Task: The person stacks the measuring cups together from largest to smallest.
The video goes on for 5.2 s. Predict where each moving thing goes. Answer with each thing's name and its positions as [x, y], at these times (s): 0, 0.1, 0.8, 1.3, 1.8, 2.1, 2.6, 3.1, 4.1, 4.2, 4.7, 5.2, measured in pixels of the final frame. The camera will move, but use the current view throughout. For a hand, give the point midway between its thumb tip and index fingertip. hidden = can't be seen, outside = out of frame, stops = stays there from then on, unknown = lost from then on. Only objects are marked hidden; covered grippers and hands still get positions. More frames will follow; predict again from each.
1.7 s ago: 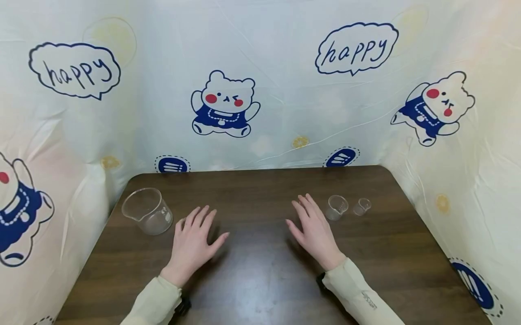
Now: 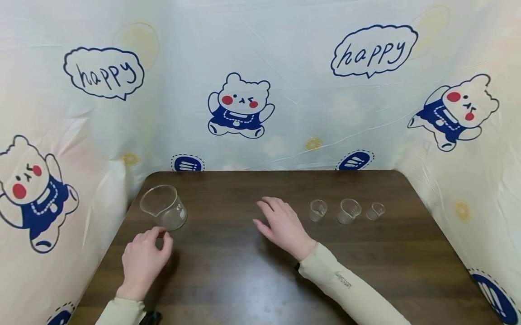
large glass beaker: [164, 208] [164, 208] [164, 208] [164, 208] [164, 208] [164, 208] [165, 209] [165, 209] [174, 208] [177, 208] [189, 207] [205, 208]
left hand: [157, 234] [152, 235] [134, 222] [136, 217] [140, 213] [140, 212] [144, 210] [144, 207] [151, 205] [153, 205] [168, 202] [186, 203]
right hand: [248, 212] [246, 212] [220, 211] [199, 212] [180, 207] [171, 208] [165, 208] [163, 206] [169, 204] [172, 204] [187, 202] [205, 204]

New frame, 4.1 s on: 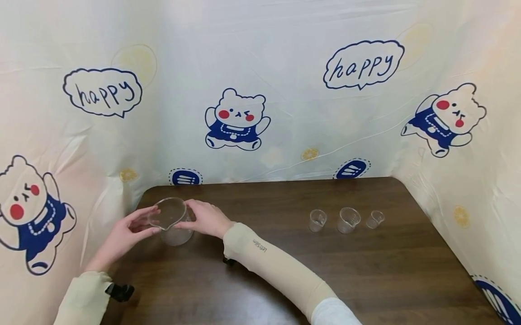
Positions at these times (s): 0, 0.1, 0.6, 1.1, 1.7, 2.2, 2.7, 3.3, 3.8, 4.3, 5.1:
large glass beaker: [173, 221] [176, 222] [188, 220] [204, 220] [224, 219] [241, 221] [251, 224] [263, 224] [267, 227] stops
left hand: [150, 219] [152, 219] [167, 216] [185, 216] [208, 215] [229, 216] [242, 219] [255, 220] [258, 221] stops
right hand: [168, 217] [171, 218] [186, 215] [204, 216] [225, 216] [241, 218] [251, 219] [264, 219] [268, 221] [271, 221] [299, 218]

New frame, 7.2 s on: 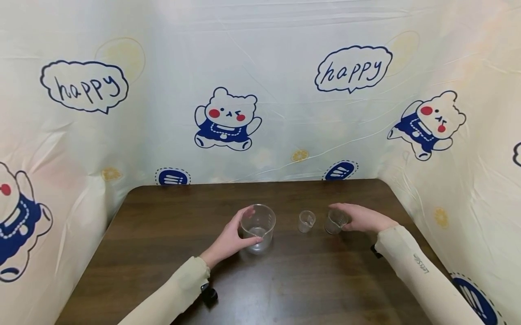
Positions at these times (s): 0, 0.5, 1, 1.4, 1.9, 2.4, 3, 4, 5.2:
medium glass beaker: [336, 220] [337, 222] [336, 223] [335, 223] [329, 220] [316, 218] [295, 213] [269, 209] [258, 220]
right hand: [329, 217] [329, 220] [329, 222] [326, 221] [321, 218] [308, 214] [287, 209] [261, 206] [251, 220]

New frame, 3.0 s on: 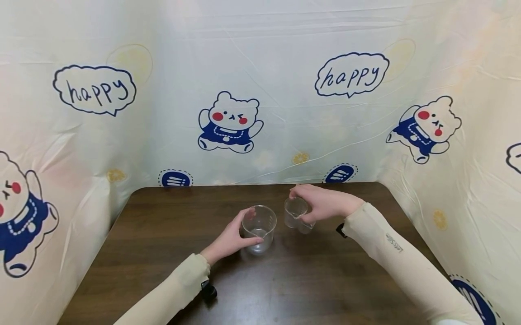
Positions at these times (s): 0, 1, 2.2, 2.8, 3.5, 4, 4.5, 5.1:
medium glass beaker: [296, 212] [270, 208] [259, 220] [257, 224] [255, 227] [255, 229] stops
right hand: [288, 209] [263, 206] [252, 221] [251, 224] stops

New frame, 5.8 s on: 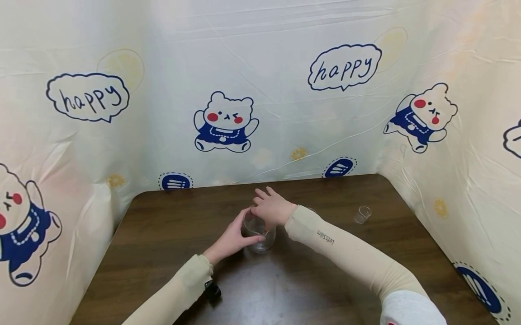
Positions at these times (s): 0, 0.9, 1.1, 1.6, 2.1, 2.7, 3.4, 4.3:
right hand: [251, 224] [259, 214] [264, 213] [280, 207] [298, 208] [303, 214] [300, 216] [303, 219]

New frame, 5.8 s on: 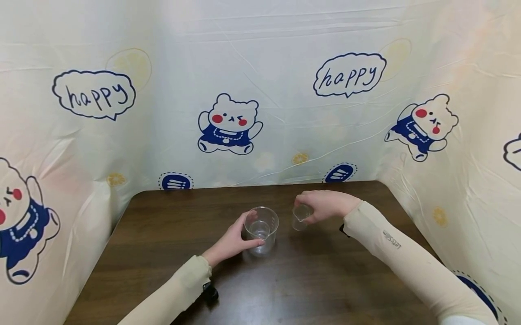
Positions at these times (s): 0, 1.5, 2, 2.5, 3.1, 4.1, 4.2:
small glass beaker: [301, 217] [271, 210] [266, 216] [262, 220] [259, 224] stops
right hand: [294, 217] [263, 212] [258, 216] [253, 221] [252, 225] [250, 230] [250, 230]

